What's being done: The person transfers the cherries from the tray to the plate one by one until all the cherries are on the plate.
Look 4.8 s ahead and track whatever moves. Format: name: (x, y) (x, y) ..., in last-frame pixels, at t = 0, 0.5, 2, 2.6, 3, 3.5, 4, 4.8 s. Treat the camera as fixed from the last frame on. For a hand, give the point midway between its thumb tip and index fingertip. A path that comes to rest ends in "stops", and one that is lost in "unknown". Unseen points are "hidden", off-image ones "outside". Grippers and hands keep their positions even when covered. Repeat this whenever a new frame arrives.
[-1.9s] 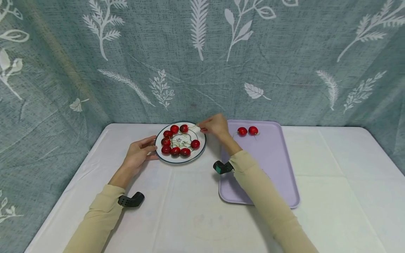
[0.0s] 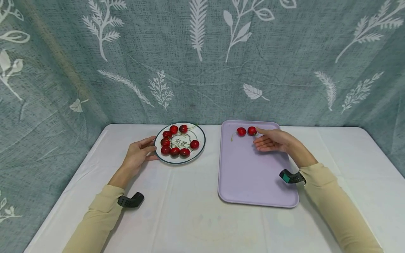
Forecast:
red cherry with stem: (252, 131) (252, 131) (263, 124) (242, 123) (222, 111) (201, 114) (190, 128) (186, 133)
right hand: (245, 135) (242, 138) (249, 135) (240, 120) (224, 112) (202, 120) (193, 129) (189, 131)

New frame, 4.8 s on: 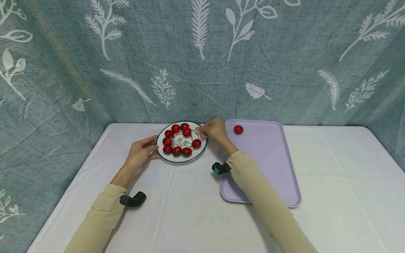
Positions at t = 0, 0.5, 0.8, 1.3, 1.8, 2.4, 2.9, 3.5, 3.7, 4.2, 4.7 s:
red cherry with stem: (239, 129) (239, 129) (239, 129) (239, 129) (239, 129) (239, 129) (233, 133) (209, 130) (206, 130) (199, 133) (193, 135)
right hand: (191, 130) (193, 130) (194, 129) (212, 118) (217, 125) (222, 126) (218, 124) (205, 117) (204, 117) (200, 122) (193, 125)

